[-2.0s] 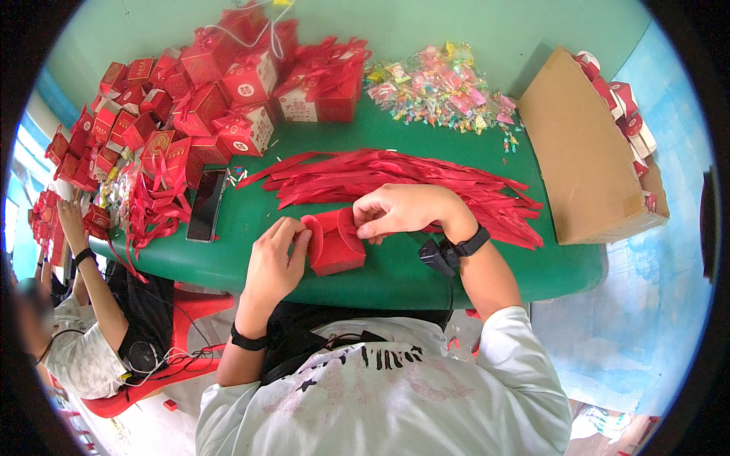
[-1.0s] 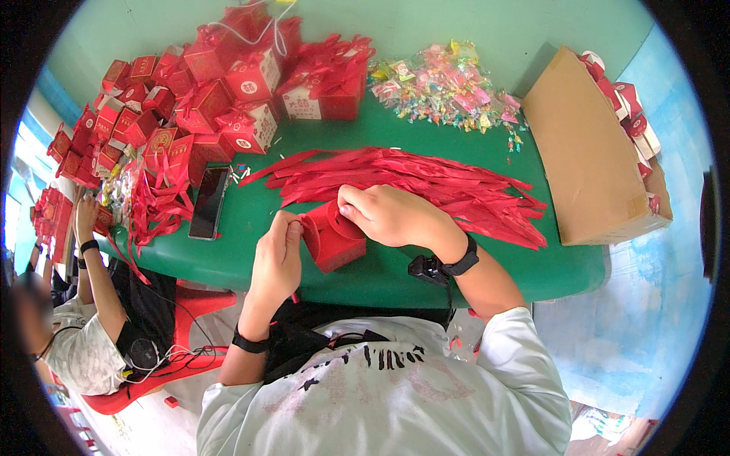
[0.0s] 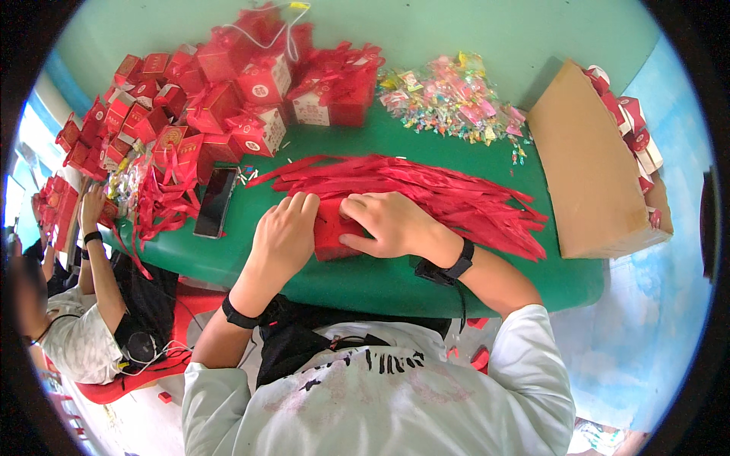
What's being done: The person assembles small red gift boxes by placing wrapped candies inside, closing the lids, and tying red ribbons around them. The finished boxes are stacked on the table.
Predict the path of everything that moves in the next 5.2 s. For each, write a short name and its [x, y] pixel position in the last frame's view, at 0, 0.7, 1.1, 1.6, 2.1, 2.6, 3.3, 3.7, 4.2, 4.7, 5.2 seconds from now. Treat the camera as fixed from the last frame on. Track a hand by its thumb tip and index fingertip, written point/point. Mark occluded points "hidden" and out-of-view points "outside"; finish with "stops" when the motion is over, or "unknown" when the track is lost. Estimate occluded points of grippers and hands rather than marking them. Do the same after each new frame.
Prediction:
red ribbon: [324, 217] [325, 232] [313, 221] [324, 216] [343, 212] [332, 215] stops
left hand: [313, 216]/[309, 210] [332, 245]/[311, 241] [303, 220]/[290, 231] [316, 223]/[318, 214] [324, 226]/[332, 216] [321, 221]/[321, 211] [325, 225]/[332, 213] [324, 226]/[326, 221] [326, 223]/[324, 219] [309, 229]/[303, 228] [305, 234]/[298, 229]
right hand: [344, 235]/[348, 210] [341, 237]/[352, 223] [338, 235]/[351, 222] [339, 233]/[351, 222] [358, 214]/[361, 208] [341, 218]/[349, 210] [339, 226]/[347, 215] [344, 227]/[348, 219] [344, 227]/[346, 220] [354, 216]/[358, 213] [367, 211]/[372, 206]

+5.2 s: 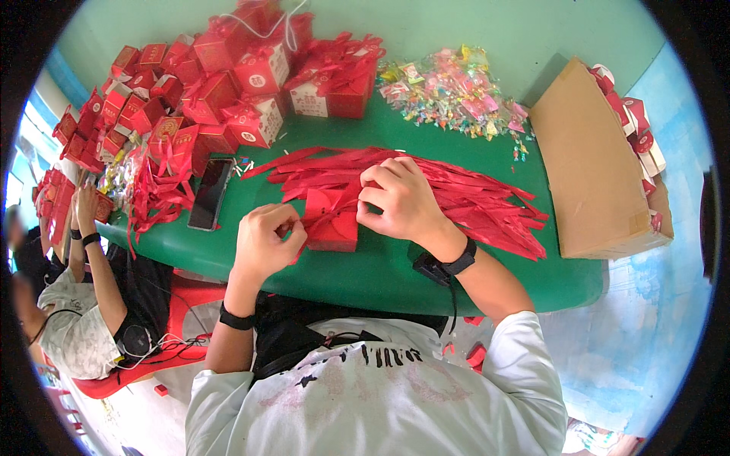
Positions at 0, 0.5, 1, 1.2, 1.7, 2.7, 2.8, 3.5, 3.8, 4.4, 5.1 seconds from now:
red gift box: [331, 221] [334, 222] [333, 228] [335, 229] [338, 230] [337, 236] [337, 235] [297, 187] [272, 128] [326, 27] [334, 57]
red ribbon: [331, 212] [332, 216] [332, 223] [335, 222] [338, 222] [338, 228] [338, 227] [296, 168] [272, 112] [332, 18] [340, 45]
left hand: [300, 227]/[293, 223] [306, 223]/[303, 218] [307, 220]/[299, 230] [309, 222]/[299, 232] [317, 223]/[303, 233] [312, 234]/[302, 237] [311, 234]/[301, 233] [289, 221]/[272, 150] [269, 158]/[248, 95] [311, 35]/[314, 3] [316, 71]/[322, 28]
right hand: [364, 204]/[369, 199] [358, 201]/[359, 206] [360, 219]/[371, 210] [365, 220]/[375, 208] [364, 208]/[377, 202] [368, 226]/[369, 215] [367, 225]/[369, 215] [367, 183]/[376, 194] [361, 196]/[372, 201] [360, 203]/[372, 208] [363, 209]/[378, 213]

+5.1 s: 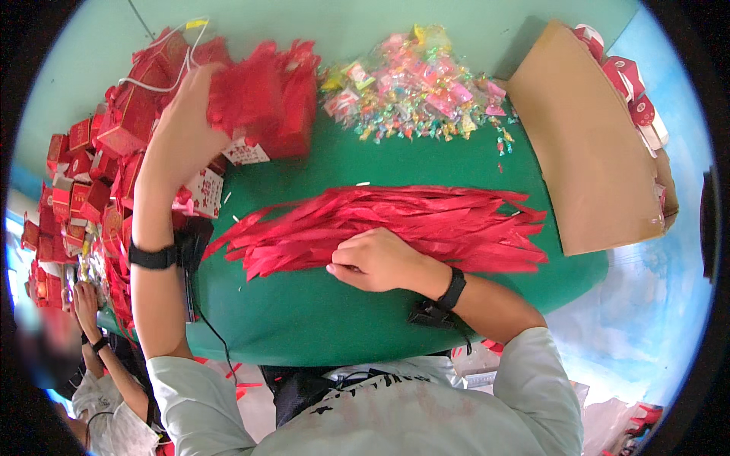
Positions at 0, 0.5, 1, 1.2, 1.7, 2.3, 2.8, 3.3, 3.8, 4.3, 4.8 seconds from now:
red gift box: [244, 100] [237, 179] stops
red ribbon: [244, 85] [231, 165] [225, 170] stops
bundle of red ribbons: [388, 222] [388, 222] [388, 222] [385, 227] [388, 232] [393, 238] stops
red and white gift box: hidden hidden hidden hidden [653, 125] [653, 125] [653, 125] [674, 129] [629, 111] [326, 295] [321, 306]
left hand: [230, 123]/[220, 65] [218, 198]/[216, 152] [260, 235]/[239, 208] [267, 235]/[244, 207] [279, 256]/[265, 222] [260, 303]/[252, 278] [246, 301]/[245, 284] [245, 311]/[242, 296] [278, 318]/[273, 296] [334, 336]/[330, 298] [295, 323]/[279, 310]
right hand: [332, 271]/[351, 268] [331, 266]/[349, 263] [330, 251]/[338, 237] [336, 234]/[339, 196] [341, 225]/[349, 205] [604, 162]/[611, 158] [666, 145]/[664, 132] [666, 127]/[667, 126] [671, 91]/[668, 69] [343, 267]/[329, 264] [340, 313]/[318, 292]

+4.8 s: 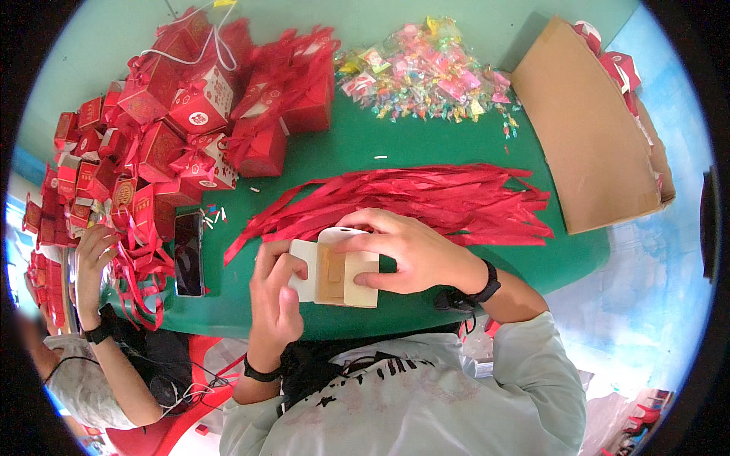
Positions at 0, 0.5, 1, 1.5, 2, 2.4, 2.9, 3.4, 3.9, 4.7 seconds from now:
small wrapped candies: [510, 127] [510, 127] [510, 127] [510, 127] [509, 127] [508, 131] [507, 103] [366, 268] [354, 276] [351, 275]
left hand: [320, 284]/[301, 273] [342, 288]/[330, 233] [353, 307]/[336, 236] [360, 303]/[322, 239] [357, 300]/[327, 241] [355, 300]/[326, 241] [361, 300]/[328, 236] [361, 301]/[326, 238] [359, 301]/[325, 241] [361, 309]/[328, 249]
right hand: [363, 276]/[344, 252] [360, 277]/[358, 254] [383, 247]/[398, 241] [442, 169]/[435, 171] [502, 132]/[510, 120] [504, 134]/[512, 129] [503, 114]/[506, 106] [380, 272]/[363, 256] [394, 260]/[381, 252] [513, 111]/[510, 105]

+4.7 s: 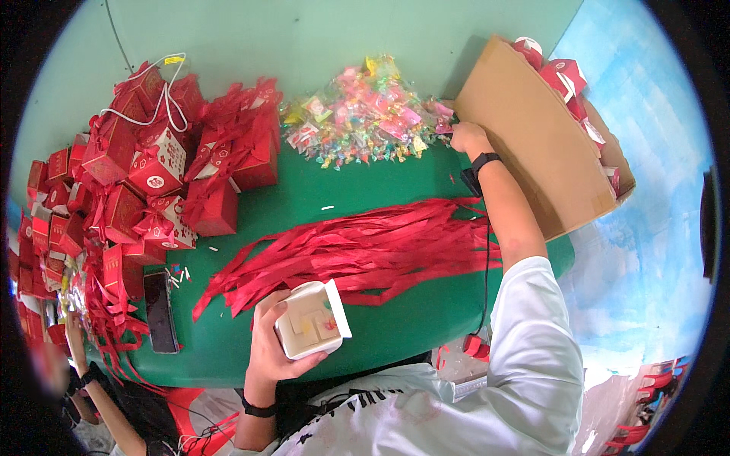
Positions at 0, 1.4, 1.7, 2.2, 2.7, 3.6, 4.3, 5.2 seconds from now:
pink candy packet: [443, 127] [443, 127] [443, 127] [442, 127] [445, 95] [317, 322] stops
right hand: [460, 139]/[458, 133] [342, 243]/[329, 238] [443, 99]/[445, 91] [437, 132]/[441, 117] [462, 98]/[464, 95] [420, 123]/[419, 123] [443, 146]/[444, 137] [341, 269]/[331, 259]

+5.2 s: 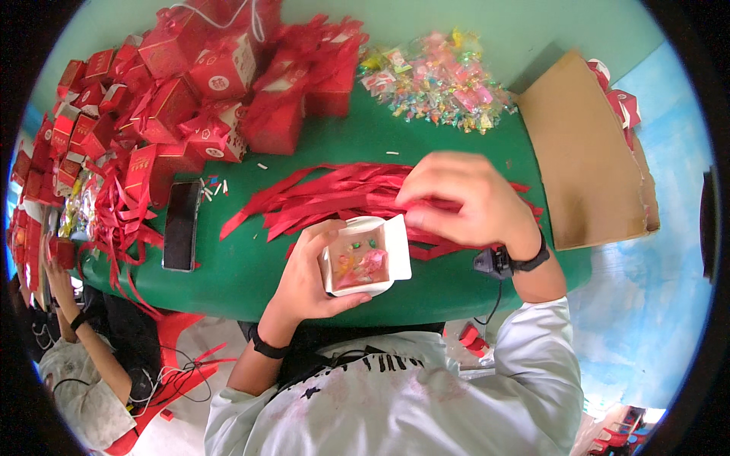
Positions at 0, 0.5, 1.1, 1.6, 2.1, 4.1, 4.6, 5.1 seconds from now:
red and white gift box: [360, 258] [361, 258] [351, 264] [354, 268] [354, 275] [353, 269] [357, 264] [356, 259]
pink candy packet: [364, 269] [362, 272] [345, 284] [342, 299] [341, 314] [349, 291] [354, 286] [357, 271]
clear-wrapped candy: hidden hidden hidden hidden hidden [493, 94] [500, 85] [515, 80]
left hand: [365, 296]/[335, 227] [365, 300]/[338, 231] [356, 307]/[330, 239] [357, 313]/[332, 243] [357, 319]/[332, 251] [359, 312]/[337, 251] [361, 306]/[339, 244] [361, 298]/[339, 235]
right hand: [415, 207]/[411, 194] [520, 116]/[527, 106] [500, 110]/[503, 106] [506, 80]/[505, 84] [495, 89]/[500, 94] [492, 96]/[488, 85] [500, 83]/[501, 79] [513, 77]/[513, 75]

